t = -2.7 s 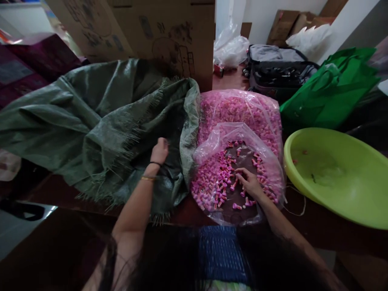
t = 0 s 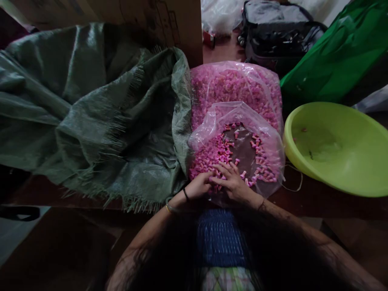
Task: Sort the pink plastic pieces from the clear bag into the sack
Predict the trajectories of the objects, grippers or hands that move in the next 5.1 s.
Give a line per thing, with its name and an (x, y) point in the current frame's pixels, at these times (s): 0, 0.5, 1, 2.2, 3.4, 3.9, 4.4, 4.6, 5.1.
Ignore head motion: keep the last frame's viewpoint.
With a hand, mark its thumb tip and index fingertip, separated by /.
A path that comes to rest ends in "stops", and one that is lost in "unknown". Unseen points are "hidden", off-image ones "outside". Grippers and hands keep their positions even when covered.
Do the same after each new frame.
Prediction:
left hand: (217, 184)/(219, 184) (12, 263)/(6, 261) (89, 178)/(86, 170) (181, 154)/(182, 144) (156, 117)/(158, 125) (169, 126)/(163, 120) (172, 132)/(165, 123) (169, 133)/(163, 127) (156, 148)/(154, 139)
right hand: (222, 185)/(210, 182) (224, 176)/(218, 167) (228, 158)/(227, 152) (246, 151)/(243, 149) (244, 152)/(241, 149) unknown

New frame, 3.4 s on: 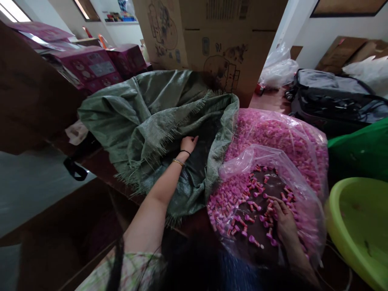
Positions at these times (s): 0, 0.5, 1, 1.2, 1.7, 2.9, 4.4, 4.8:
few clear plastic caps: hidden hidden hidden hidden (186, 152) (201, 152) (242, 201) (242, 203)
left hand: (199, 136)/(197, 143) (206, 147)/(203, 140) (205, 152)/(203, 143) (203, 152)/(200, 146) (188, 161)/(189, 153) (207, 154)/(206, 153) (248, 208)/(245, 201) (249, 211)/(246, 204)

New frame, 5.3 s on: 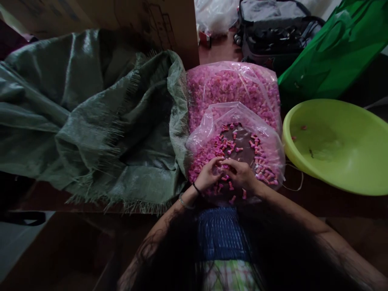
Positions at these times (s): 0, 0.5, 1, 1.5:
few clear plastic caps: (218, 167) (217, 168) (209, 162) (216, 163)
left hand: (226, 172)/(225, 159) (217, 175)/(225, 161) (215, 160)/(213, 157) (215, 156)/(215, 155)
right hand: (223, 170)/(219, 162) (223, 179)/(214, 174) (235, 161)/(229, 156) (214, 170)/(216, 172)

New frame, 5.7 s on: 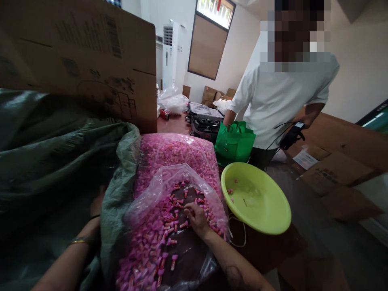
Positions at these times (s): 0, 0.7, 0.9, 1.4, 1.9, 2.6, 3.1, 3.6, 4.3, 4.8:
handful of clear plastic caps: hidden (64, 227) (92, 237) (159, 236) (165, 237) (157, 233) (144, 241) (161, 249) (164, 239) (158, 234)
right hand: (186, 211)/(183, 209) (189, 210)/(186, 212) (187, 214)/(185, 211) (180, 216)/(178, 211) (177, 227)/(175, 222) (169, 237)/(164, 232) (168, 242)/(169, 240) (166, 244)/(169, 237) (174, 249)/(175, 240) (178, 231)/(173, 233)

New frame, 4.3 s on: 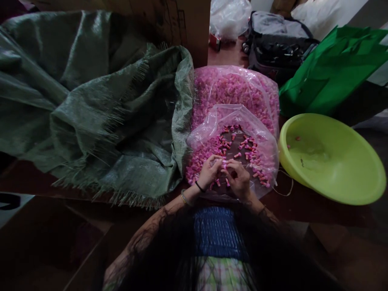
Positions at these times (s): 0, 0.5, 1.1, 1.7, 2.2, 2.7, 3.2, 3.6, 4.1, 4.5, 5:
handful of clear plastic caps: (216, 163) (212, 158) hidden hidden (220, 161) (211, 161) (217, 170) (215, 170) (213, 170) (208, 166) hidden
left hand: (223, 160)/(223, 160) (219, 157)/(217, 157) (222, 174)/(224, 168) (226, 174)/(228, 172) (226, 161)/(225, 157) (216, 152)/(216, 155) (223, 167)/(220, 168) (226, 177)/(222, 172) (224, 175)/(221, 170) (213, 170)/(214, 162) (17, 262)/outside
right hand: (224, 172)/(225, 166) (229, 161)/(223, 161) (214, 168)/(209, 162) (217, 181)/(218, 167) (227, 169)/(228, 159) (225, 170)/(222, 163) (238, 164)/(237, 162) (226, 172)/(220, 167) (222, 177)/(219, 171) (216, 173)/(212, 162) (227, 155)/(224, 147)

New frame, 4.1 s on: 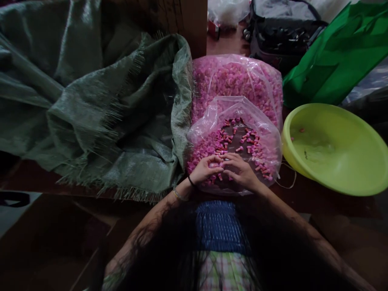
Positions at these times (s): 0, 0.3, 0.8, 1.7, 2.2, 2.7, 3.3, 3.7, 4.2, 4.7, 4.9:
small clear plastic cap: hidden hidden hidden hidden (156, 122) (146, 132) (157, 133) (151, 136) (207, 169) (210, 167) (210, 165)
small pink plastic piece: hidden hidden hidden hidden hidden hidden (239, 145) (236, 144) (213, 166) stops
left hand: (226, 170)/(223, 164) (215, 164)/(215, 157) (30, 256)/(12, 271) (180, 116)/(180, 111) (160, 125)/(160, 119) (153, 130)/(152, 127) (159, 136)/(162, 131) (158, 138)/(154, 129) (211, 173)/(209, 169) (214, 167)/(215, 165) (215, 166)/(216, 165)
right hand: (224, 171)/(221, 165) (218, 168)/(213, 157) (228, 149)/(226, 141) (226, 146)/(223, 142) (229, 144)/(225, 141) (222, 148)/(222, 146) (241, 138)/(238, 136) (236, 142)/(234, 140) (215, 168)/(214, 163) (217, 171)/(211, 167) (215, 170)/(209, 168)

